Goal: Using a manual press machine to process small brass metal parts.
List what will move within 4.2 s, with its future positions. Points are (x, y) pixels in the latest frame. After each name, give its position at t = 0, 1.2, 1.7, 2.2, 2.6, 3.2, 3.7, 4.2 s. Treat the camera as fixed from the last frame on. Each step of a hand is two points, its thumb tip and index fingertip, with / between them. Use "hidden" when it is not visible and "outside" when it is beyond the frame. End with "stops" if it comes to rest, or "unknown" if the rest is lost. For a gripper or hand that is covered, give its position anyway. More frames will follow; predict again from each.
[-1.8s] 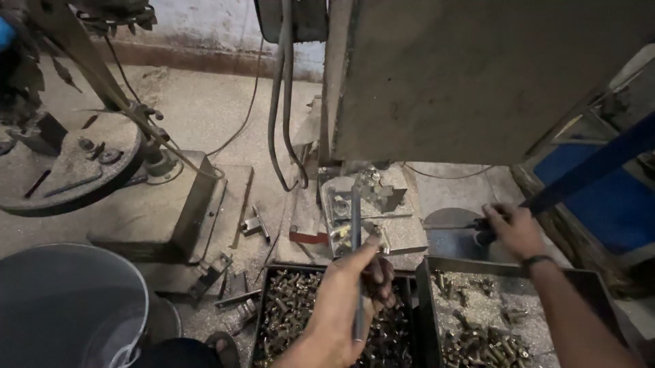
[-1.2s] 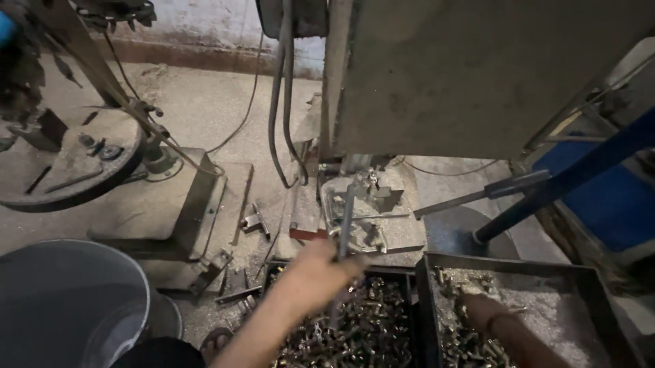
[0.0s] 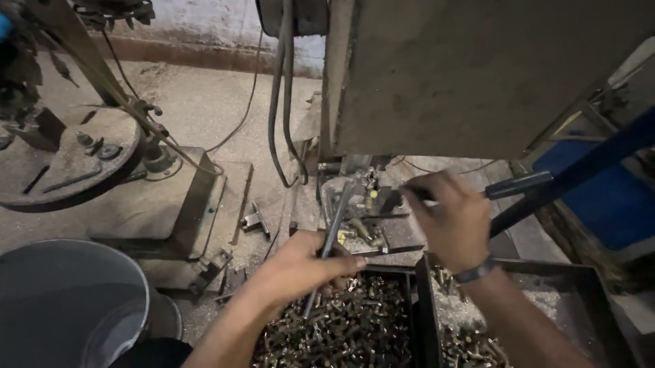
long steel clamp lever: (327, 250) (359, 256) (358, 258) (352, 253) (307, 234) (314, 247) (316, 242) (314, 240)
press lever with dark grip: (483, 194) (487, 202) (480, 220) (483, 195) stops
small brass fitting: hidden hidden hidden hidden hidden hidden (445, 269) (380, 220)
left hand: (359, 268)/(350, 274) (372, 237)/(374, 268) (370, 235)/(371, 263) (373, 246)/(377, 271) (325, 241)/(321, 245) (360, 221)/(350, 199) (340, 229)/(341, 228) (329, 247)/(326, 243)
right hand: (400, 197)/(409, 189) (522, 178)/(538, 173) (507, 205)/(512, 206) (513, 242)/(513, 241) (441, 311)/(443, 281) (437, 322)/(433, 309) (445, 278)/(441, 258) (380, 233)/(383, 217)

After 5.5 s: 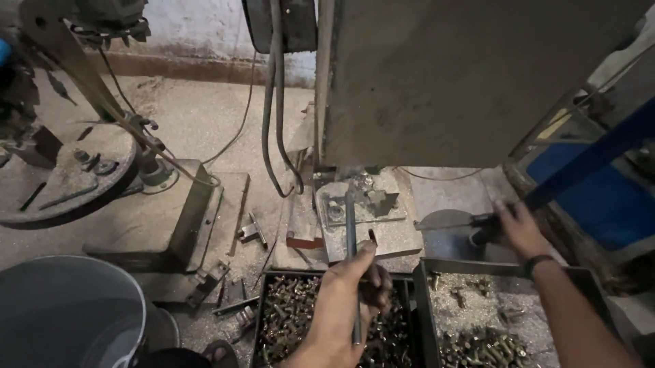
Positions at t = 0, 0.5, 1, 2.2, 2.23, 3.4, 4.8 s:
long steel clamp lever: (353, 266) (333, 256) (300, 244) (309, 248) (306, 248) (356, 268) (304, 249)
press lever with dark grip: (473, 222) (475, 200) (475, 200) (475, 200) (475, 200) (476, 222) (471, 202)
left hand: (364, 249)/(367, 276) (349, 265)/(339, 279) (319, 251)/(313, 254) (325, 264)/(319, 263) (323, 261)/(318, 258) (370, 245)/(373, 275) (318, 251)/(312, 247)
right hand: (498, 203)/(503, 203) (452, 300)/(446, 283) (440, 320)/(438, 309) (369, 219)/(374, 214) (371, 217)/(375, 213) (505, 200)/(509, 203) (444, 288)/(442, 274)

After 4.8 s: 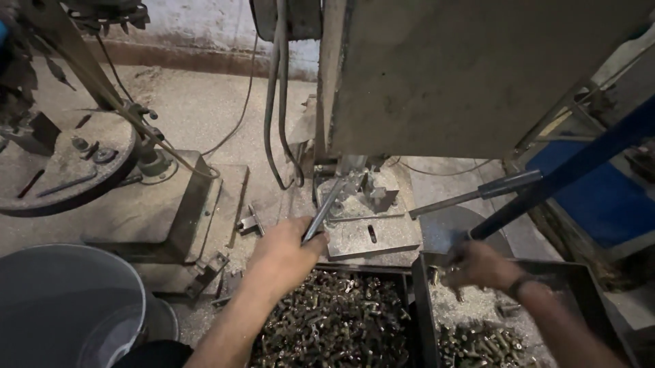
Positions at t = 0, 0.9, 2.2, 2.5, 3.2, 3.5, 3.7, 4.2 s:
long steel clamp lever: (308, 237) (315, 242) (353, 259) (348, 256) (308, 243) (309, 241) (312, 244) (319, 247)
press lever with dark grip: (477, 194) (477, 194) (476, 211) (472, 193) stops
small brass fitting: (446, 271) (368, 184) (368, 184) (368, 184) hidden hidden hidden hidden
small brass fitting: hidden hidden hidden hidden hidden (434, 279) (430, 261) (366, 185)
left hand: (323, 239)/(316, 236) (333, 251)/(325, 251) (372, 248)/(377, 268) (368, 254)/(369, 277) (326, 243)/(325, 253) (323, 243)/(322, 252) (325, 245)/(319, 247) (338, 254)/(328, 257)
right hand: (446, 280)/(443, 266) (371, 210)/(376, 207) (524, 186)/(519, 188) (482, 287)/(480, 281) (444, 306)/(445, 302) (438, 301)/(439, 300) (439, 273)/(438, 267) (366, 202)/(375, 191)

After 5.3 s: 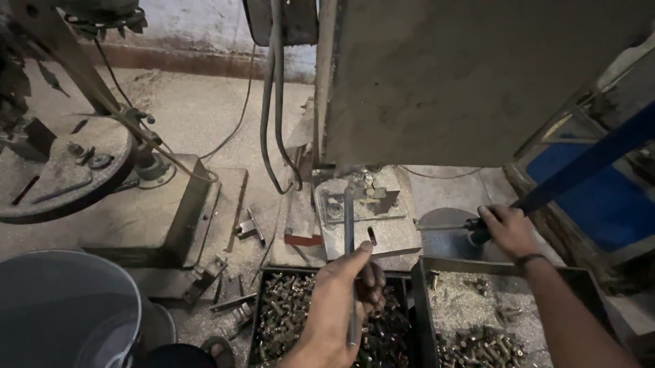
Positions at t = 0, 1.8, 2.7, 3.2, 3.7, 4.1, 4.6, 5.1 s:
long steel clamp lever: (350, 266) (353, 262) (353, 262) (303, 239) (307, 237) (305, 239) (301, 246) (349, 268)
press lever with dark grip: (469, 225) (490, 197) (484, 196) (487, 198) (480, 198) stops
small brass fitting: hidden hidden hidden hidden hidden hidden (372, 227) (369, 188)
right hand: (486, 209)/(489, 209) (548, 169)/(553, 167) (545, 167)/(546, 168) (518, 179)/(522, 180) (456, 323)/(454, 316) (450, 309)/(443, 304) (373, 230)/(385, 221) (417, 176)/(432, 176)

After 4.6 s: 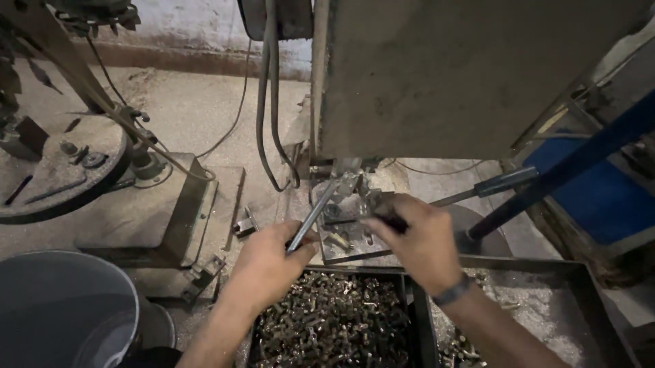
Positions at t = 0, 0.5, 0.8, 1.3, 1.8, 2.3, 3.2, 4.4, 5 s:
long steel clamp lever: (297, 243) (345, 264) (347, 260) (346, 261) (338, 253) (307, 237) (307, 239) (307, 237) (312, 243)
press lever with dark grip: (474, 192) (474, 192) (471, 205) (466, 220) (472, 193) stops
small brass fitting: (366, 222) (363, 183) (363, 183) (363, 183) (363, 183) (363, 183) hidden hidden hidden
left hand: (312, 248)/(308, 241) (379, 291)/(370, 301) (358, 243)/(362, 278) (357, 242)/(362, 275) (359, 257)/(342, 236) (320, 246)/(312, 233) (326, 246)/(327, 241) stops
right hand: (368, 226)/(380, 217) (411, 171)/(426, 171) (498, 184)/(513, 175) (485, 207)/(498, 206) (479, 264)/(471, 259) (433, 341)/(438, 336) (432, 347)/(431, 333) (432, 311)/(430, 303) (383, 226)/(386, 215)

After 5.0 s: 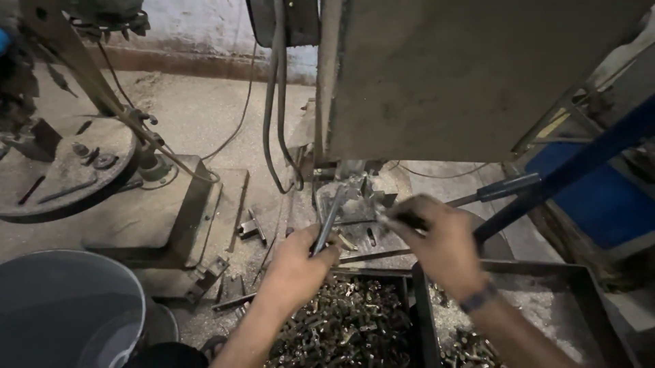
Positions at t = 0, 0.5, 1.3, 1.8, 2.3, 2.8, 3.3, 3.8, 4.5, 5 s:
long steel clamp lever: (319, 246) (354, 266) (357, 265) (351, 263) (295, 247) (311, 240) (302, 238) stops
press lever with dark grip: (476, 197) (476, 197) (476, 225) (474, 195) stops
small brass fitting: (383, 217) (371, 188) (371, 188) (371, 188) hidden hidden hidden hidden hidden hidden
left hand: (333, 253)/(334, 245) (381, 276)/(381, 282) (374, 251)/(381, 266) (371, 266)/(371, 276) (308, 252)/(289, 231) (343, 251)/(338, 239) (351, 343)/(350, 323) (304, 308)/(295, 290) (362, 348)/(360, 331) (374, 334)/(374, 305)
right hand: (391, 231)/(394, 220) (438, 176)/(464, 157) (496, 209)/(499, 210) (456, 198)/(461, 186) (359, 235)/(355, 221) (393, 281)/(389, 265) (476, 231)/(479, 226) (474, 227)/(477, 223) (469, 232)/(469, 227) (485, 227)/(483, 225)

